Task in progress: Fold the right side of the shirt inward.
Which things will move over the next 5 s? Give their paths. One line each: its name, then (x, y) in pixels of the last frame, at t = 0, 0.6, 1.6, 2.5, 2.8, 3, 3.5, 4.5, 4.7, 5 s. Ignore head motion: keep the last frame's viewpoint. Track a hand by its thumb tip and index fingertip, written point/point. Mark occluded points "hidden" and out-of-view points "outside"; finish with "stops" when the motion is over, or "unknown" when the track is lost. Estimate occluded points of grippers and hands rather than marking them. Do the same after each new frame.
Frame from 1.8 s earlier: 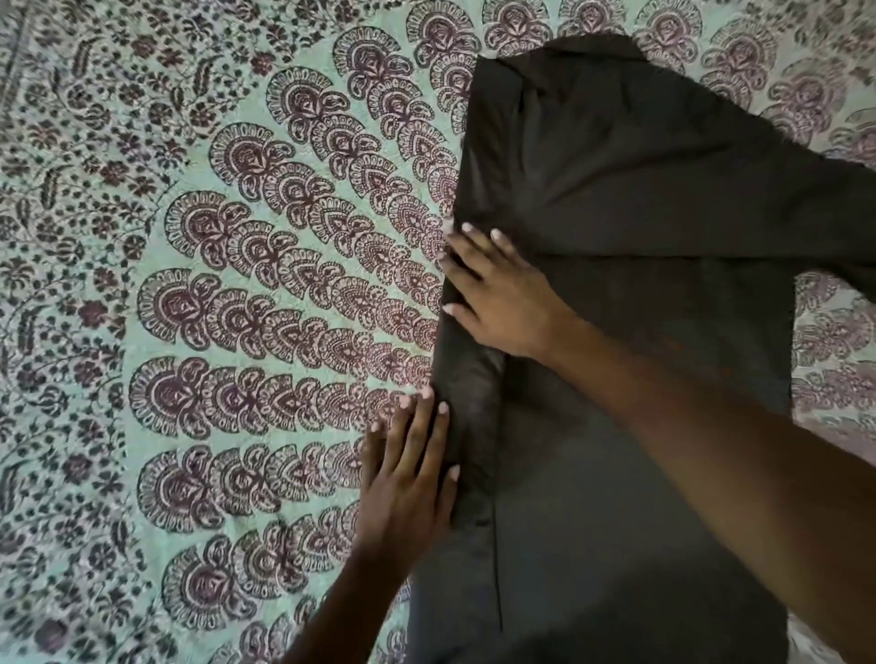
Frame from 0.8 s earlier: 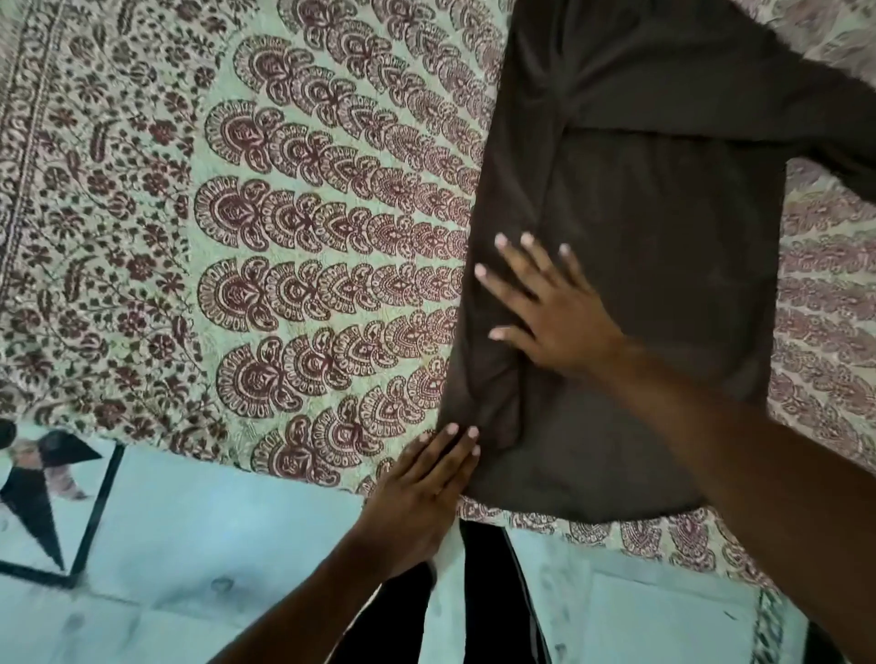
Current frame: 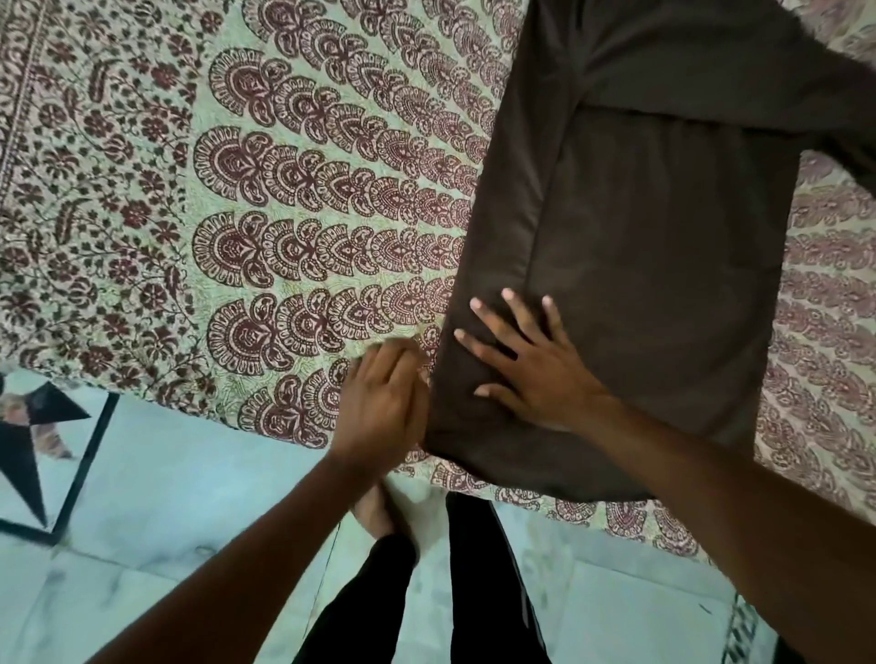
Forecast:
dark brown long-sleeved shirt: (630, 212) (630, 212) (630, 212) (630, 212) (630, 212) (633, 203) (704, 166) (654, 210) (646, 218) (647, 209)
left hand: (417, 374)/(418, 363) (438, 479)/(438, 415) (447, 441)/(439, 383) (754, 191)/(765, 132) (760, 170)/(760, 122) (757, 169)/(755, 124) (752, 176)/(760, 121) (500, 317)/(507, 249) (490, 347)/(506, 305) (488, 372)/(494, 315)
right hand: (477, 382)/(464, 327) (468, 329)/(475, 274) (479, 414)/(482, 357) outside/(875, 188) outside outside outside (565, 349)/(576, 346) (559, 398)/(553, 388) (529, 423)/(530, 411)

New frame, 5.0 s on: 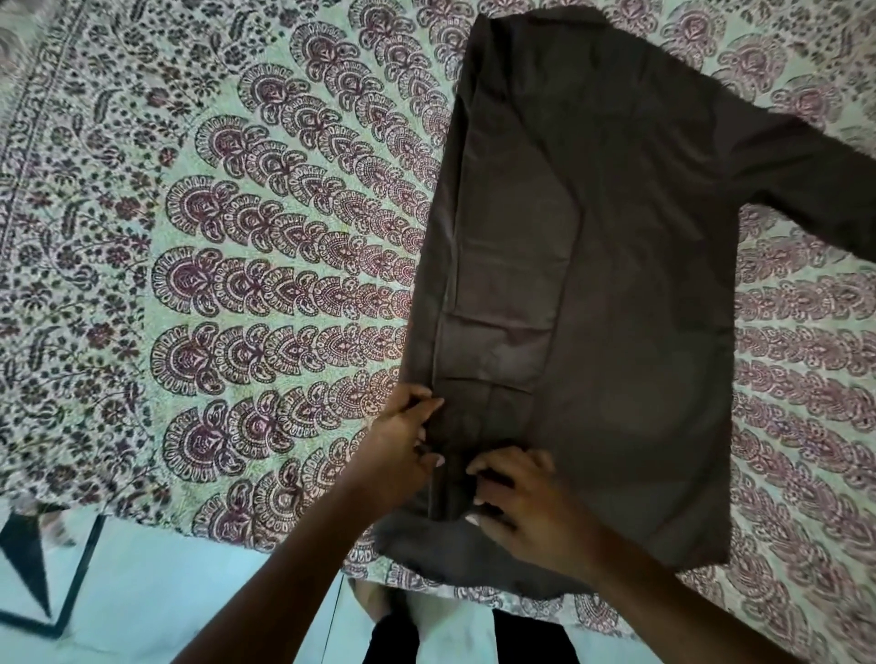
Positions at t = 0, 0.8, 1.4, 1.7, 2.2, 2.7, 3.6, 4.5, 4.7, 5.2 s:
left hand: (436, 463)/(440, 401) (458, 515)/(441, 411) (468, 499)/(430, 404) (451, 523)/(432, 400) (477, 315)/(464, 268) (473, 316)/(461, 264) (471, 317)/(459, 264) (471, 317)/(459, 262) (473, 318)/(461, 263) (457, 373)/(456, 327)
right hand: (474, 519)/(478, 503) (474, 489)/(466, 467) (462, 343)/(444, 286) (488, 229)/(494, 174) (498, 277)/(477, 241) (522, 186)/(537, 148) (464, 82)/(485, 26) (496, 230)/(510, 178) (530, 201)/(550, 149) (497, 342)/(517, 288)

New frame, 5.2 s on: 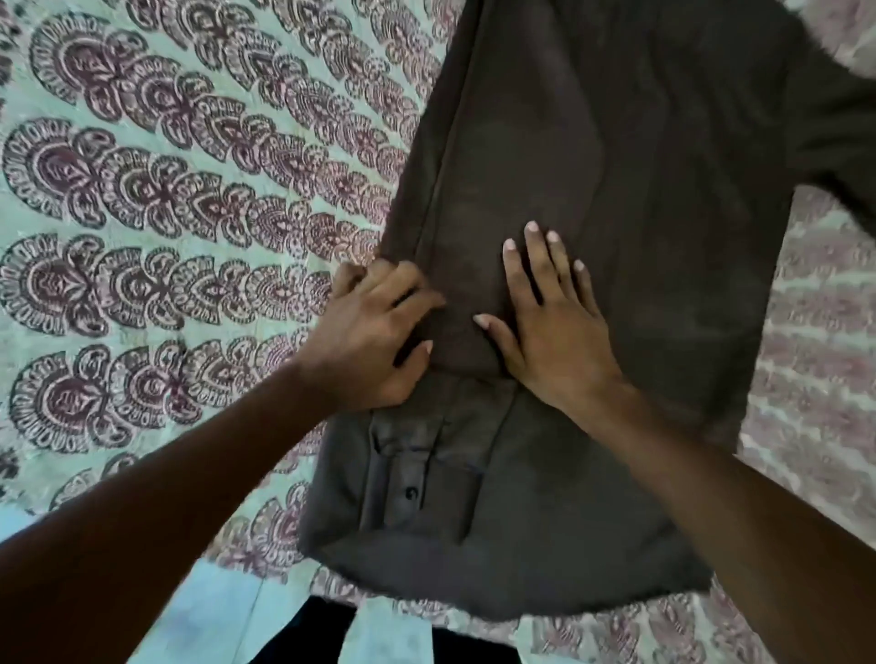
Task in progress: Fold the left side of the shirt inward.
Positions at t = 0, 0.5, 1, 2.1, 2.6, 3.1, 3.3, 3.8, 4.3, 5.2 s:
dark brown long-sleeved shirt: (575, 267) (575, 267) (575, 267) (681, 217) (577, 247) (562, 259) (558, 248) (560, 234) (550, 237) (539, 241)
left hand: (430, 345)/(435, 285) (421, 464)/(438, 314) (741, 344)/(730, 313) outside outside outside outside outside (564, 44)/outside (689, 150)/(710, 93)
right hand: (485, 311)/(518, 245) (458, 480)/(479, 408) (816, 376)/(804, 358) outside outside (711, 77)/(717, 65) (654, 63)/(658, 47) (612, 49)/(605, 47) (675, 119)/(696, 131) (674, 280)/(693, 242)

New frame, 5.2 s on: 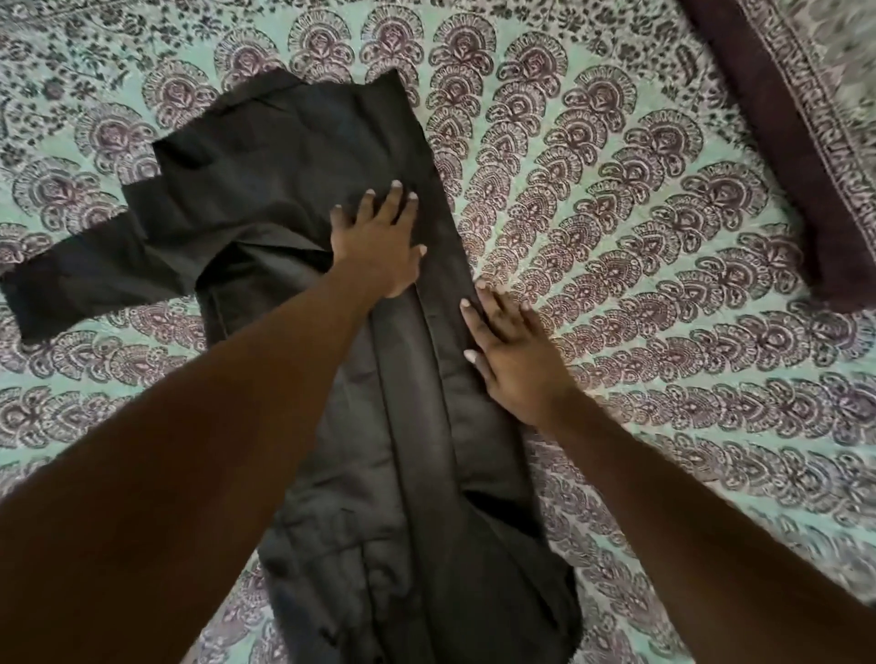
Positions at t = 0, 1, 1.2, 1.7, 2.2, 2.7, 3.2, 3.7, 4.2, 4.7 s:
dark brown long-sleeved shirt: (376, 363) (361, 369) (359, 372) (359, 386) (355, 387) (357, 370) stops
left hand: (420, 246)/(408, 195) (514, 510)/(506, 517) (504, 559)/(500, 521) (508, 611)/(490, 564) (522, 627)/(508, 584) (522, 610)/(486, 565) (566, 611)/(503, 540) (556, 544)/(496, 466) (524, 434)/(485, 397) (465, 329)/(428, 286)
right hand: (472, 351)/(471, 306) (549, 556)/(553, 516) (544, 632)/(553, 554) outside/(562, 620) (566, 594)/(556, 571) (528, 536)/(480, 483) (500, 463)/(468, 410) (469, 390)/(437, 338) (446, 301)/(417, 253) (419, 218)/(388, 173)

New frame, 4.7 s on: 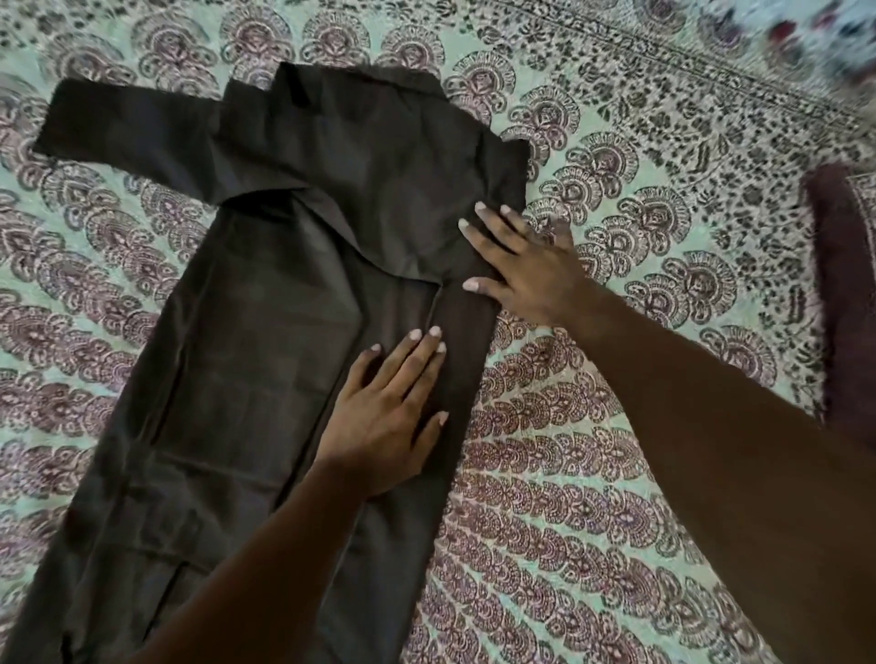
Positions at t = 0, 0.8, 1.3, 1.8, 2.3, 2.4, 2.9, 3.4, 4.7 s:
left hand: (440, 409)/(433, 345) (437, 411)/(434, 342) (439, 411)/(435, 342) (438, 412)/(435, 341) (438, 412)/(432, 342) (436, 414)/(433, 344) (393, 555)/(401, 476) outside outside
right hand: (467, 278)/(467, 220) (452, 161)/(443, 156) (452, 283)/(462, 234) (472, 209)/(489, 161) (481, 202)/(504, 156) (481, 243)/(500, 197) (436, 447)/(445, 389) outside/(372, 651) outside

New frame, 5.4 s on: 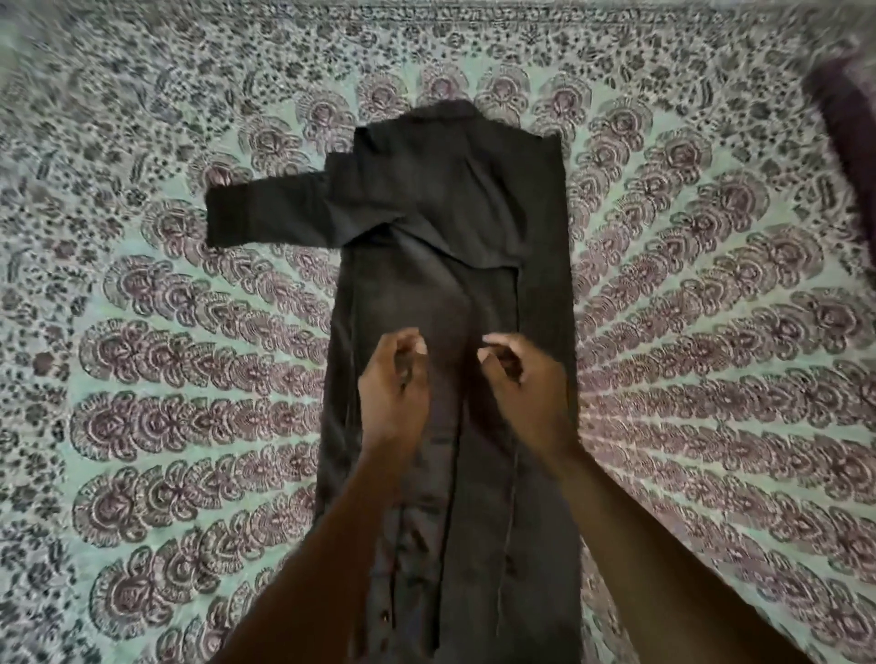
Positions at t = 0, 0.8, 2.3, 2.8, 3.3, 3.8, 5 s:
dark brown long-sleeved shirt: (452, 383) (476, 342) (448, 375) (452, 366) (454, 367) (452, 367) (443, 359)
left hand: (417, 344)/(418, 333) (233, 217)/(205, 214) (492, 557)/(483, 541) (475, 545)/(460, 522) (460, 561)/(443, 567) (456, 578)/(440, 558) (491, 336)/(481, 307)
right hand: (486, 353)/(484, 341) (353, 220)/(363, 220) (525, 488)/(531, 483) (516, 539)/(511, 519) (516, 547)/(524, 560) (503, 568)/(526, 570) (514, 162)/(530, 169)

